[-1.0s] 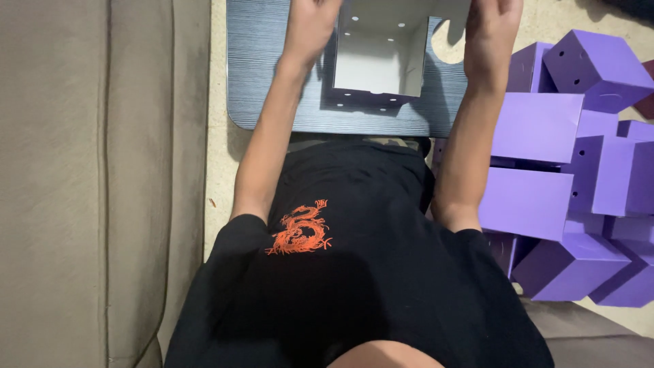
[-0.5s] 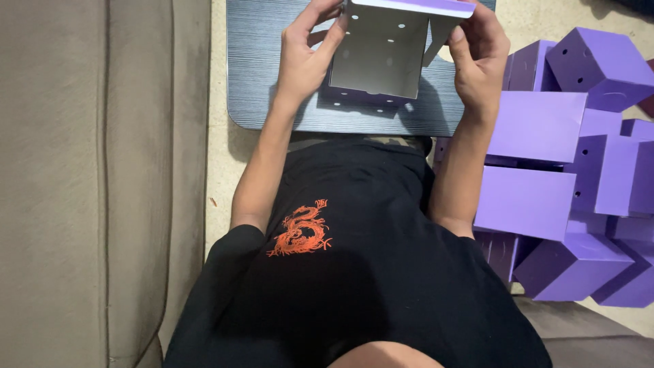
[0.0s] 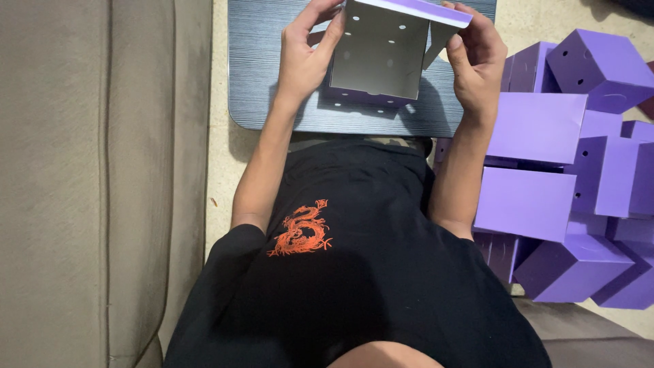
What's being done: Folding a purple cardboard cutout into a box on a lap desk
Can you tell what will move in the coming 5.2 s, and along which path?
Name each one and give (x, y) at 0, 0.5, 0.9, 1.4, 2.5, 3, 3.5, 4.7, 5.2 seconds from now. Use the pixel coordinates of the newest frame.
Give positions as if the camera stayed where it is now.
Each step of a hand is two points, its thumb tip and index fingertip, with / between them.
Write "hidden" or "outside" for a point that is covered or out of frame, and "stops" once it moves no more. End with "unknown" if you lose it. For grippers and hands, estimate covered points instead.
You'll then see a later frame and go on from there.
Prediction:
left hand: (343, 17)/(345, 0) (343, 11)/(345, 1) (342, 10)/(345, 1) (344, 13)/(345, 2) (335, 60)/(343, 41) (339, 69)/(342, 51) (339, 68)/(342, 51) (340, 68)/(341, 51) (337, 62)/(341, 52)
right hand: (453, 37)/(457, 7) (453, 36)/(458, 7) (453, 37)/(459, 9) (453, 38)/(458, 9) (434, 69)/(430, 36) (425, 74)/(424, 45) (424, 74)/(425, 45) (426, 70)/(425, 44) (430, 64)/(425, 44)

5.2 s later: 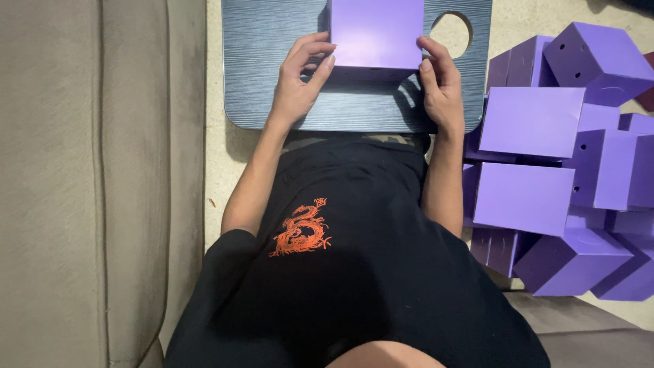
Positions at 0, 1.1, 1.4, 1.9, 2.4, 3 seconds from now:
left hand: (331, 60)/(335, 50) (333, 56)/(330, 29) (336, 56)/(330, 27) (337, 51)/(328, 24) (335, 49)/(325, 22) (337, 42)/(327, 15)
right hand: (425, 61)/(420, 40) (423, 58)/(426, 32) (420, 57)/(429, 32) (421, 56)/(430, 30) (424, 56)/(433, 30) (424, 53)/(428, 26)

